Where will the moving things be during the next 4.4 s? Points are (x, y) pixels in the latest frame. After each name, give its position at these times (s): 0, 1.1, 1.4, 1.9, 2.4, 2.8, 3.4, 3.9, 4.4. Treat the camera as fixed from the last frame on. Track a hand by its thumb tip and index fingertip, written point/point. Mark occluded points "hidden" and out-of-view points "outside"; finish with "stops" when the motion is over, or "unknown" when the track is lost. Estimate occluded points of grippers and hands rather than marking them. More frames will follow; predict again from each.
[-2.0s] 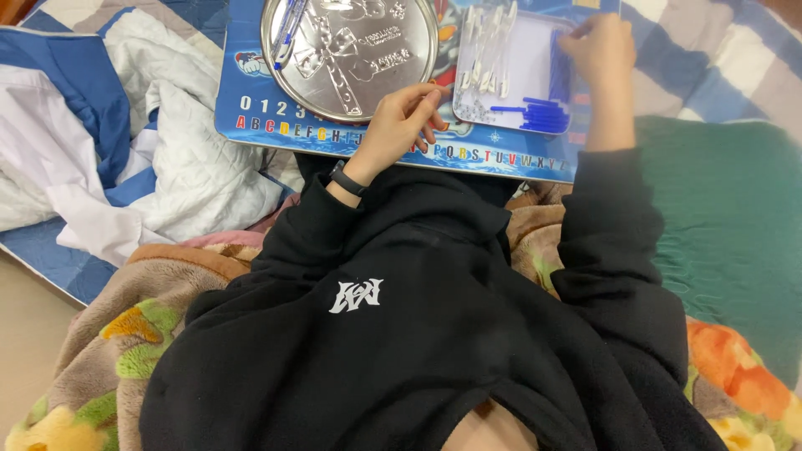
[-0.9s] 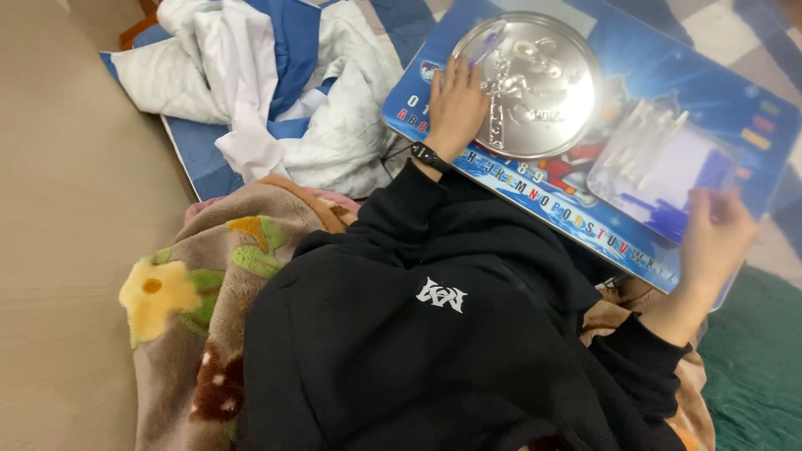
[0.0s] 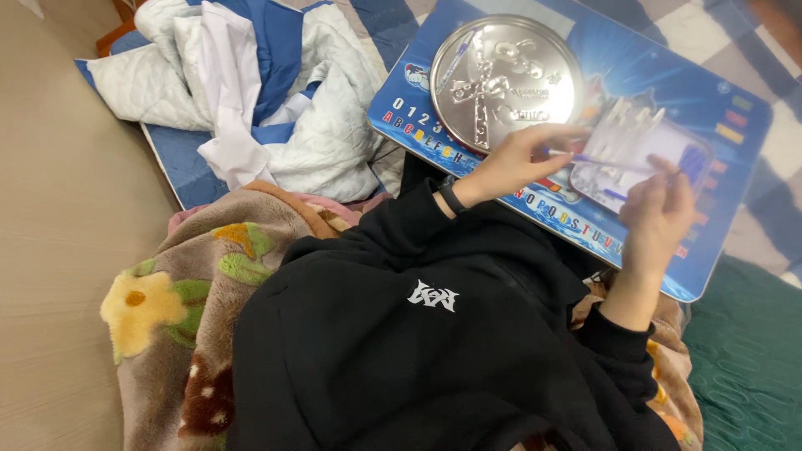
clear pen with white clip: (604, 163) (597, 156) (597, 154) (587, 173) (591, 175) (593, 183) (597, 179) (600, 181) (598, 172)
thin blue ink refill: hidden (625, 205) (607, 205) (641, 194) (632, 195) (753, 221) hidden hidden hidden
blue pen plunger: hidden (571, 119) (570, 128) (588, 145) (605, 173) (677, 196) (660, 202) (654, 201) hidden
left hand: (567, 157)/(586, 132) (577, 150)/(581, 136) (578, 156)/(577, 144) (583, 172)/(584, 154) (587, 187)/(592, 168) (584, 196)/(592, 189) (585, 187)/(590, 179) (584, 191)/(590, 182) (580, 170)/(586, 152)
right hand: (654, 173)/(644, 163) (608, 175)/(597, 161) (592, 174)/(589, 159) (643, 179)/(607, 178) (603, 177)/(606, 168) (708, 192)/(705, 190) (678, 202)/(680, 199) (665, 203)/(668, 203) (583, 212)/(588, 188)

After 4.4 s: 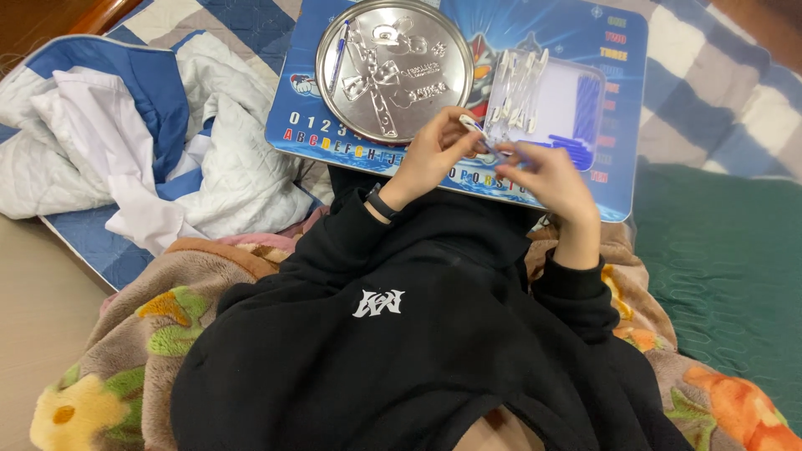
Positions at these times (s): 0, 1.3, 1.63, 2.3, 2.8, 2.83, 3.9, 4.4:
clear pen with white clip: (484, 139) (670, 133) (598, 115) (529, 84) hidden hidden hidden hidden
thin blue ink refill: hidden (695, 156) (662, 136) (603, 99) (563, 74) (569, 73) (536, 114) hidden
thin blue ink refill: hidden (522, 132) (504, 96) (498, 92) (502, 107) (506, 106) (510, 107) (593, 90)
left hand: (478, 136)/(478, 118) (489, 157)/(494, 160) (477, 135)/(487, 141) (474, 133)/(486, 137) (479, 139)/(486, 147) (478, 139)/(486, 145) (482, 142)/(484, 142) (484, 146)/(489, 154)
right hand: (496, 175)/(493, 150) (662, 130)/(659, 108) (602, 111)/(596, 102) (518, 74)/(536, 61) (534, 73)/(527, 78) (544, 73)/(536, 76) (507, 113)/(502, 104) (609, 80)/(611, 68)

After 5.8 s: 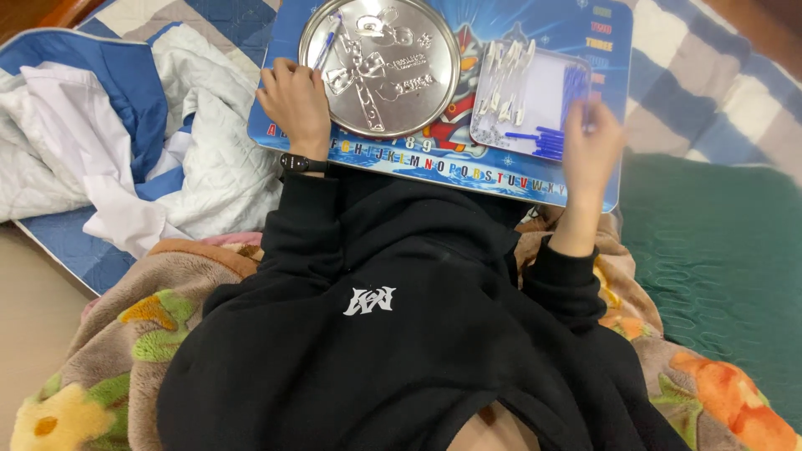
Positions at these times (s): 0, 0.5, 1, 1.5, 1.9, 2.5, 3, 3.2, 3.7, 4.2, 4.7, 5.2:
clear pen with white clip: (326, 48) (495, 134) (462, 130) (451, 123) (461, 120) (456, 126) (463, 143) (459, 146) (457, 143) (461, 149) (456, 142) (458, 139)
thin blue ink refill: (586, 103) (542, 121) (530, 126) (516, 132) (515, 144) (502, 150) (512, 141) (510, 136) (504, 132) (573, 127) hidden hidden
blue pen plunger: hidden (541, 118) (485, 119) (477, 110) (472, 106) (437, 99) (451, 116) (454, 107) (482, 132) (524, 125) (555, 139) (547, 135)
left hand: (316, 70)/(310, 78) (468, 147)/(468, 141) (459, 127)/(464, 147) (458, 123)/(459, 119) (457, 123)/(463, 111) (455, 120)/(451, 109) (468, 137)/(468, 119) (465, 134)/(465, 116) (472, 149)/(471, 130) (468, 146)/(475, 141) (466, 140)/(473, 135) (465, 139)/(470, 131)
right hand: (579, 102)/(567, 118) (520, 117)/(519, 109) (477, 131)/(475, 139) (496, 118)/(483, 110) (492, 123)/(479, 111) (474, 130)/(468, 125) (476, 134)/(472, 128) (485, 128)/(481, 123) (475, 136)/(474, 125) (544, 116)/(536, 116) (550, 150)/(551, 140) (555, 148)/(559, 138)

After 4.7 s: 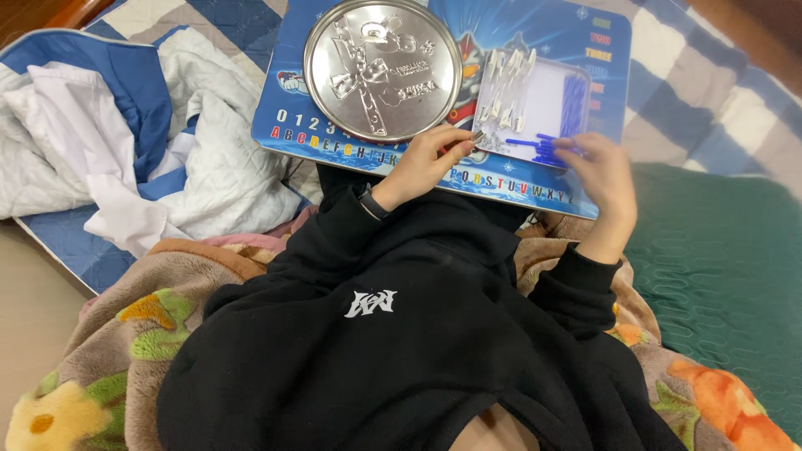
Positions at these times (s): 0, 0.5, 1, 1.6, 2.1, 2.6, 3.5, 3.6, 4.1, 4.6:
clear pen with white clip: (461, 144) (463, 141) (468, 136) (511, 122) (608, 52) (497, 98) (494, 87) hidden hidden hidden
thin blue ink refill: hidden hidden hidden hidden (674, 68) hidden hidden hidden (532, 46) (557, 59)
thin blue ink refill: hidden hidden hidden (499, 130) (497, 118) (459, 108) (455, 115) (454, 115) (470, 99) (455, 112)
left hand: (470, 143)/(477, 137) (469, 142)/(474, 134) (457, 123)/(459, 110) (477, 159)/(482, 159) (469, 146)/(480, 144) (462, 125)/(464, 146) (458, 124)/(469, 131) (457, 124)/(468, 131) (461, 128)/(457, 155) (458, 124)/(453, 153)
right hand: (552, 154)/(553, 144) (557, 152)/(561, 143) (492, 174)/(487, 149) (530, 113)/(526, 101) (643, 48)/(639, 33) (493, 87)/(494, 72) (513, 39)/(519, 65) (508, 43)/(520, 67) (497, 63)/(494, 75) (492, 126)/(494, 128)

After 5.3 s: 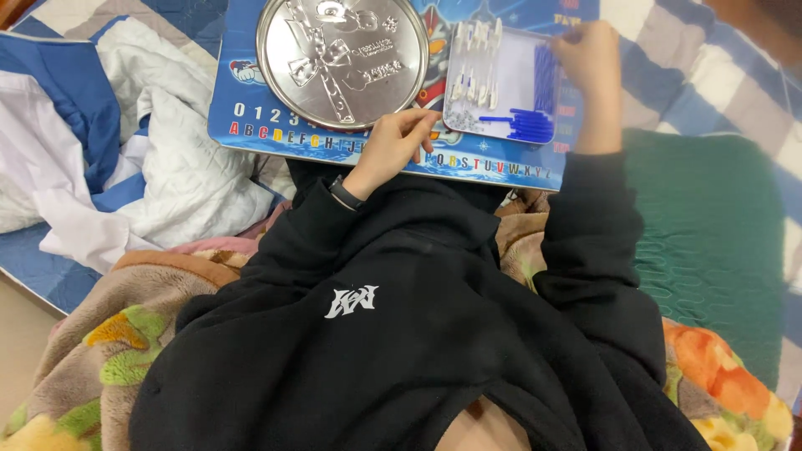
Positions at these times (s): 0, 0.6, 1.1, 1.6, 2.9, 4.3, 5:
thin blue ink refill: (549, 40) (546, 74) hidden hidden hidden hidden hidden
thin blue ink refill: (477, 87) (521, 84) (521, 84) hidden hidden hidden hidden
left hand: (432, 119)/(444, 121) (430, 115)/(444, 124) (430, 117)/(445, 127) (433, 122)/(445, 133) (565, 125)/(577, 122) (447, 121)/(446, 137) (446, 120)/(446, 134)
right hand: (557, 45)/(555, 59) (569, 54)/(561, 74) (551, 47)/(571, 59) (531, 72)/(552, 71) outside/(608, 29) (490, 93)/(498, 77) (510, 91)/(521, 60)

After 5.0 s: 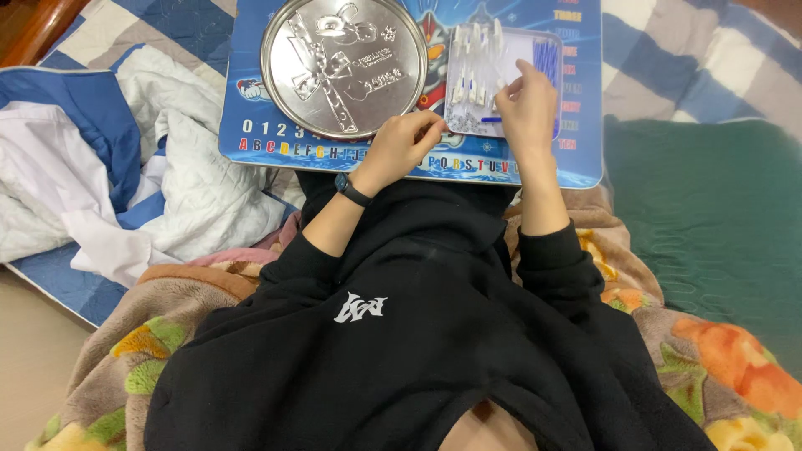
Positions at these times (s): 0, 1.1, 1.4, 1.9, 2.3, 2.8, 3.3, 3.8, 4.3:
clear pen barrel with white clip: (499, 78) (454, 121) (451, 120) (450, 121) (447, 126) (446, 126) (450, 129) (450, 125) (472, 109)
blue pen plunger: hidden hidden hidden hidden (486, 122) (459, 124) (463, 128) (462, 131) hidden
left hand: (443, 124)/(444, 138) (451, 128)/(455, 114) (450, 129)/(454, 114) (448, 130)/(453, 115) (452, 134)/(461, 121) (450, 134)/(453, 120) (454, 137)/(457, 126) (455, 137)/(453, 114) (432, 108)/(436, 101)
right hand: (508, 91)/(518, 59) (469, 123)/(472, 119) (470, 121)/(473, 118) (476, 117)/(485, 110) (491, 120)/(487, 107) (467, 132)/(458, 120) (465, 131)/(460, 128) (469, 125)/(464, 121) (522, 103)/(517, 99)

